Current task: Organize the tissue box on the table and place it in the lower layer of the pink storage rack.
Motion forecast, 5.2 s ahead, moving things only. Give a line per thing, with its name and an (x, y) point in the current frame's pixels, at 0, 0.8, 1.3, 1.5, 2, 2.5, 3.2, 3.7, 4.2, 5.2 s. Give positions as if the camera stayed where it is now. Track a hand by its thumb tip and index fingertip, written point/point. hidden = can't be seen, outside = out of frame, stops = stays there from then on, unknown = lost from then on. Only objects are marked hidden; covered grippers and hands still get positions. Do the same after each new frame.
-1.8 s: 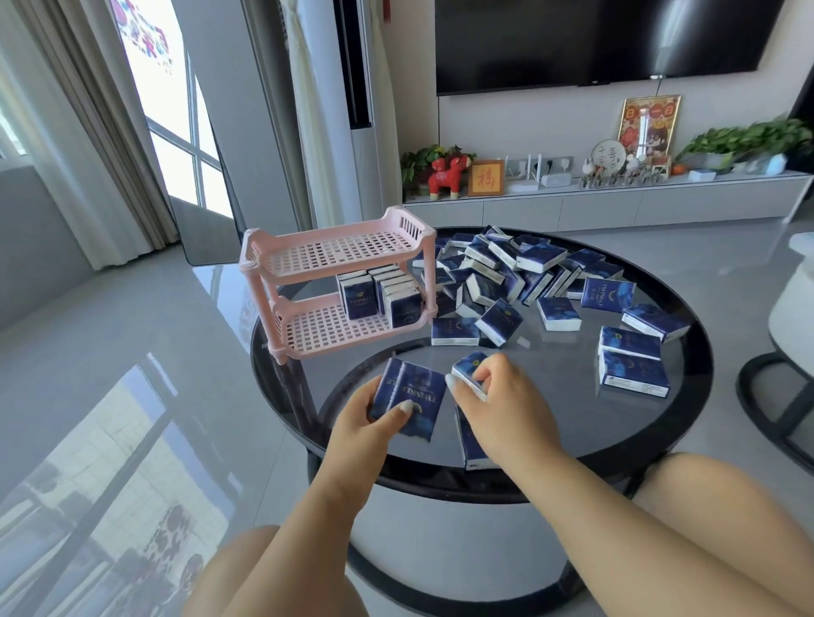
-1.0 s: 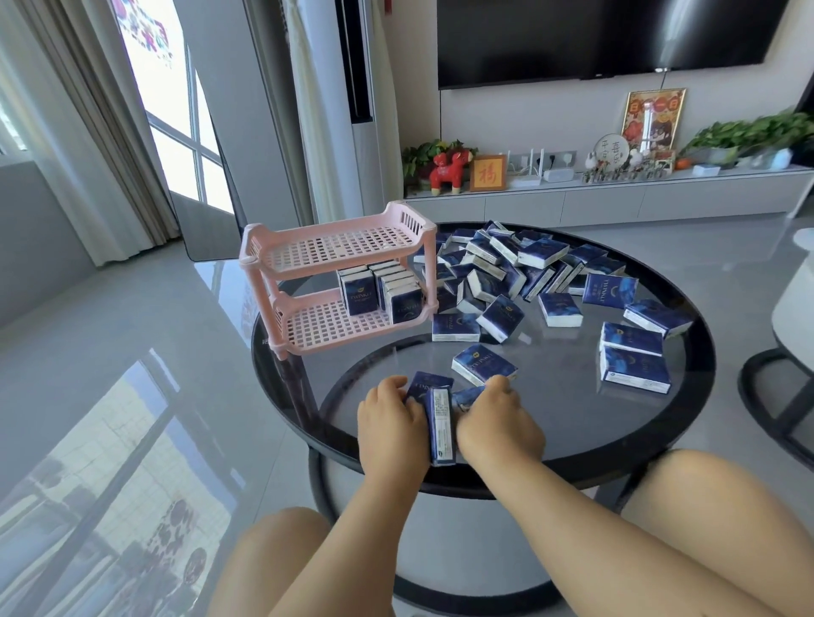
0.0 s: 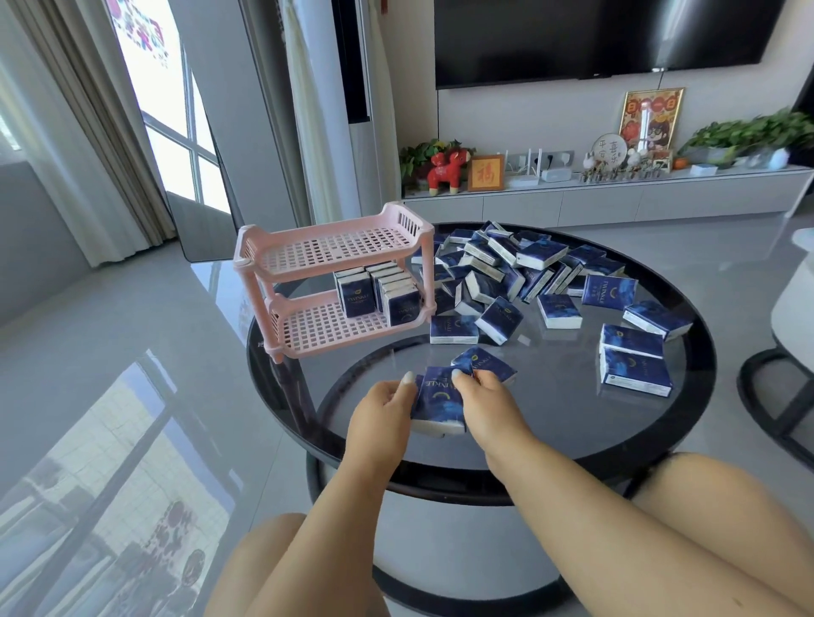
pair of blue tissue packs: (431, 405) (414, 382) (406, 380) (405, 381) (351, 310) (360, 287) (362, 288) (364, 288) stops
blue tissue pack: (441, 398) (426, 415) (412, 412) (412, 416) (360, 337) (366, 307) (366, 307) (368, 308) (368, 288) (368, 288)
blue tissue pack: (485, 365) (485, 365) (485, 365) (485, 365) (485, 365) (485, 365) (485, 365) (485, 365) (468, 360) (436, 360)
left hand: (413, 371)/(414, 402) (439, 431)/(409, 379) (431, 438)/(412, 382) (417, 445)/(403, 383) (366, 352)/(344, 324) (373, 320)/(349, 298) (373, 318)/(336, 291) (376, 321)/(332, 290) (422, 339)/(419, 345) (434, 352)/(418, 335)
right hand: (454, 372)/(449, 383) (444, 370)/(420, 359) (410, 402)/(416, 358) (408, 396)/(413, 361) (408, 343)/(408, 354) (397, 359)/(403, 365) (395, 364)/(402, 367) (396, 364)/(403, 368) (474, 333)/(476, 331) (469, 324)/(458, 346)

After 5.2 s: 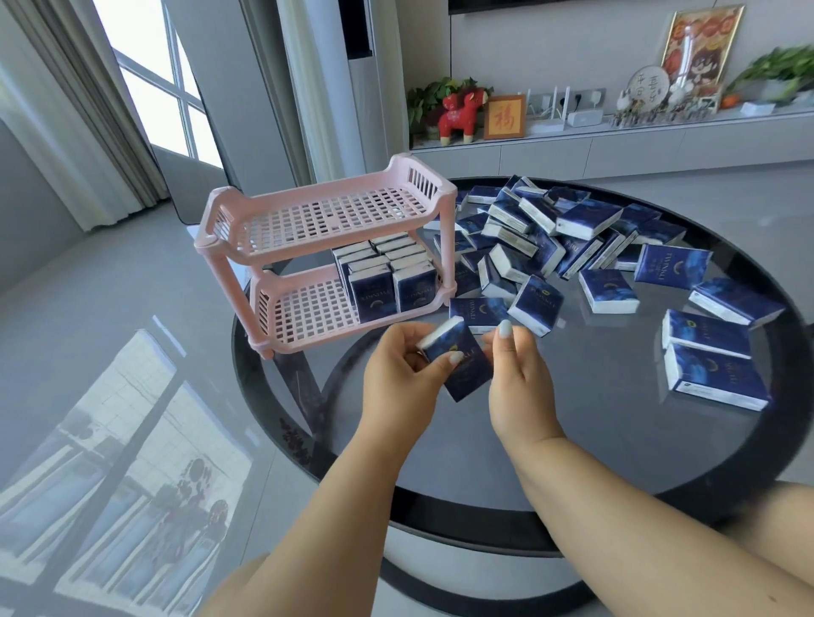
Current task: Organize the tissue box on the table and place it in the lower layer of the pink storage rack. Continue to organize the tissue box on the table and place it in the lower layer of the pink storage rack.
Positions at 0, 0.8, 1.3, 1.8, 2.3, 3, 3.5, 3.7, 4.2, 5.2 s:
blue tissue pack: (458, 357) (384, 294) (378, 293) (385, 293) (379, 293) stops
blue tissue pack: (478, 313) (478, 313) (478, 313) (478, 313) (478, 313) (478, 313) (478, 313) (487, 316) (492, 357) (482, 362)
blue tissue pack: (537, 304) (537, 304) (537, 304) (537, 304) (537, 304) (537, 304) (537, 304) (535, 301) (526, 331) (526, 331)
blue tissue pack: (736, 303) (736, 303) (736, 303) (736, 303) (736, 303) (736, 303) (736, 303) (736, 303) (736, 303) (686, 317)
left hand: (457, 353)/(437, 332) (376, 292)/(375, 276) (378, 290)/(323, 274) (368, 281)/(359, 278) (348, 275)/(369, 289) (357, 251)/(359, 265) (464, 343)/(449, 306) (490, 339)/(474, 296) (481, 318)/(477, 332) (493, 316)/(500, 322)
right hand: (506, 321)/(487, 344) (495, 323)/(484, 347) (490, 321)/(482, 349) (492, 321)/(482, 349) (493, 321)/(479, 349) (491, 322)/(480, 350) (501, 315)/(508, 330) (516, 314)/(542, 280) (546, 295)/(558, 293) (644, 280)/(651, 298)

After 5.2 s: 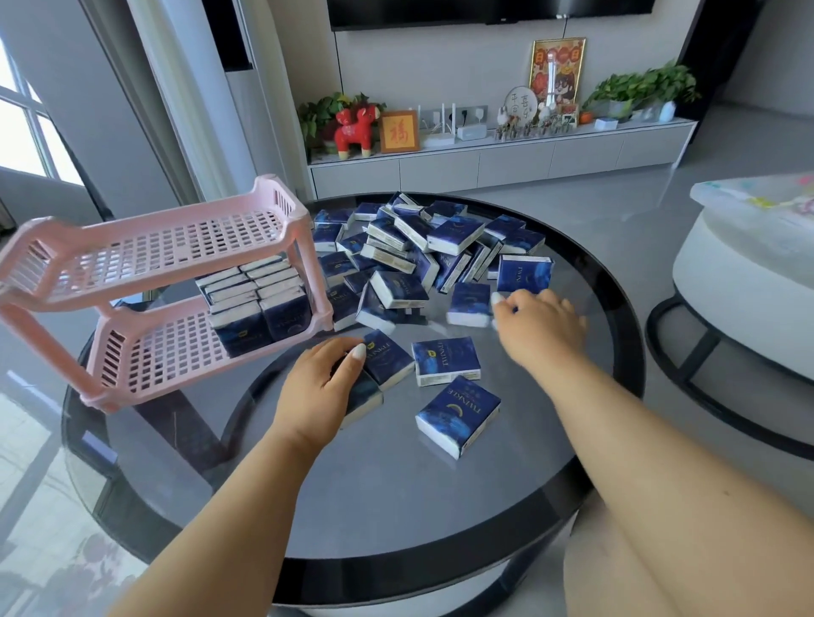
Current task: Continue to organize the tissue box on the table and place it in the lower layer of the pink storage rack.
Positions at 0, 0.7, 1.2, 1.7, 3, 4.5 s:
blue tissue pack: (359, 393) (316, 430) (291, 465) (245, 423) (202, 425) (231, 402)
blue tissue pack: (385, 359) (385, 359) (342, 411) (309, 432) (227, 441) (241, 416)
blue tissue pack: (471, 304) (391, 363) hidden hidden (270, 436) (263, 438)
blue tissue pack: (544, 321) (499, 345) (465, 364) stops
left hand: (359, 346)/(373, 348) (317, 371)/(318, 373) (324, 452)/(269, 434) (243, 414)/(217, 405) (221, 410)/(222, 410) (282, 450)/(249, 407)
right hand: (504, 291)/(515, 305) (389, 335)/(380, 337) (330, 429)/(329, 365) (306, 414)/(321, 385) (282, 430)/(288, 414) (276, 380)/(249, 389)

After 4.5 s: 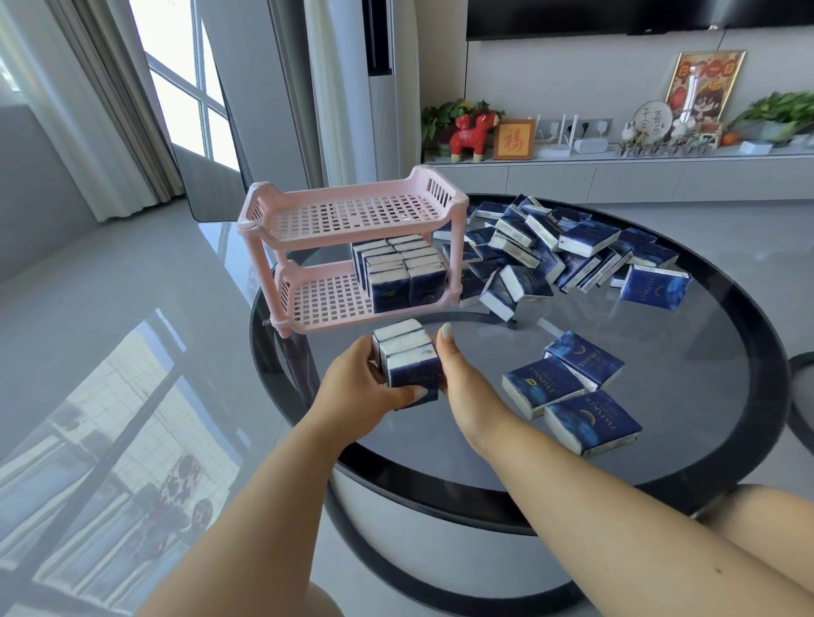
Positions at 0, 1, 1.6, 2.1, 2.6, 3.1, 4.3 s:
blue tissue pack: (399, 338) (318, 267) (332, 252) (336, 249) stops
blue tissue pack: (406, 351) (328, 275) (335, 258) (339, 255) stops
blue tissue pack: (415, 374) (340, 294) (341, 276) (345, 272) (343, 271) (348, 276) (348, 276)
blue tissue pack: (543, 385) (543, 385) (543, 385) (543, 385) (543, 385) (543, 385) (495, 373)
blue tissue pack: (585, 359) (585, 359) (585, 359) (585, 359) (585, 359) (585, 359) (588, 336)
left hand: (421, 391)/(397, 351) (356, 306)/(316, 285) (351, 280)/(325, 268) (328, 302)/(332, 297) (331, 289)/(332, 284) (367, 344)/(358, 313) (477, 376)/(475, 359)
right hand: (440, 327)/(400, 337) (408, 321)/(407, 306) (407, 326)/(405, 304) (408, 329)/(406, 304) (409, 327)/(405, 303) (412, 328)/(406, 306) (582, 334)/(597, 326)

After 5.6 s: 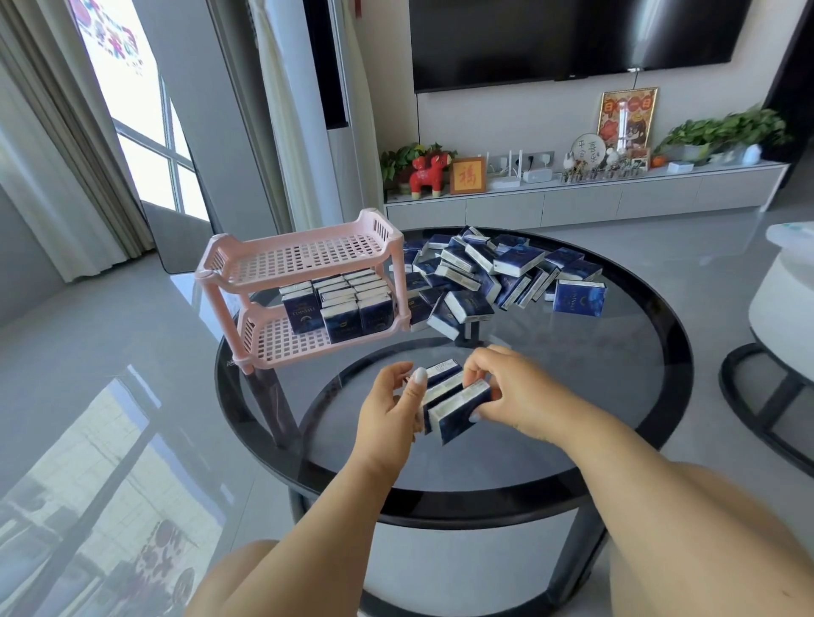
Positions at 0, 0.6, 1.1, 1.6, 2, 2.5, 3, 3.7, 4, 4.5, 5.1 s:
blue tissue pack: (435, 378) (419, 368) (422, 366) (408, 370) (373, 362) (292, 324) (286, 298) (302, 303) stops
blue tissue pack: (459, 410) (447, 391) (437, 403) (421, 410) (382, 398) (303, 352) (295, 322) (302, 323) (303, 323) (303, 323) (298, 305)
blue tissue pack: (443, 392) (432, 377) (430, 379) (415, 382) (379, 373) (299, 334) (293, 306) (304, 309) stops
left hand: (426, 367)/(418, 367) (448, 401)/(419, 375) (446, 418)/(409, 366) (430, 421)/(401, 375) (395, 411)/(367, 370) (316, 364)/(286, 335) (308, 329)/(279, 311) (315, 331)/(294, 311) (309, 333)/(287, 311) (311, 332)/(296, 334) (348, 350)/(347, 327)
right hand: (473, 417)/(469, 389) (487, 351)/(475, 365) (468, 351)/(429, 353) (444, 360)/(402, 372) (413, 350)/(381, 362) (366, 342)/(367, 336) (358, 358)/(366, 341) (358, 355)/(368, 343) (358, 356)/(367, 346) (358, 357)/(369, 352) (398, 335)/(412, 330)

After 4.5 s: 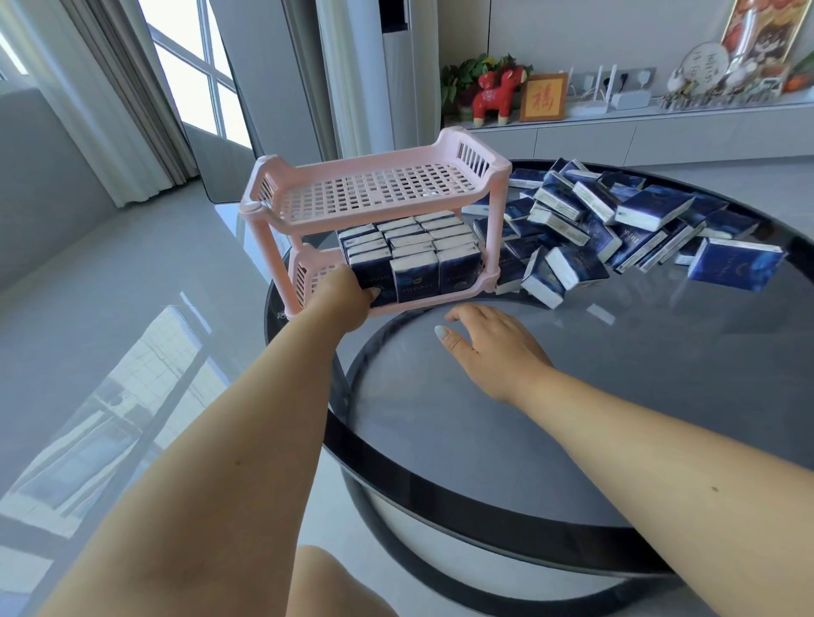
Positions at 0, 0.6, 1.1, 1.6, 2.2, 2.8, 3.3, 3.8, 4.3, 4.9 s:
blue tissue pack: (577, 265) (577, 265) (574, 264) (564, 259) (455, 303) (365, 282) (372, 282) stops
left hand: (374, 285)/(355, 287) (427, 317)/(425, 286) (441, 332)/(443, 310) (442, 328)/(441, 310) (452, 302)/(440, 299) (349, 289)/(343, 267) (353, 286)/(352, 265) (364, 286)/(355, 273) (383, 286)/(376, 275) (488, 308)/(498, 294)
right hand: (439, 326)/(447, 317) (489, 301)/(506, 295) (557, 268)/(604, 251) (560, 262)/(572, 266) (485, 284)/(472, 286) (448, 294)/(452, 314) (447, 296)/(457, 319) (444, 299)/(456, 319) (521, 265)/(524, 266) (516, 244)/(494, 226)

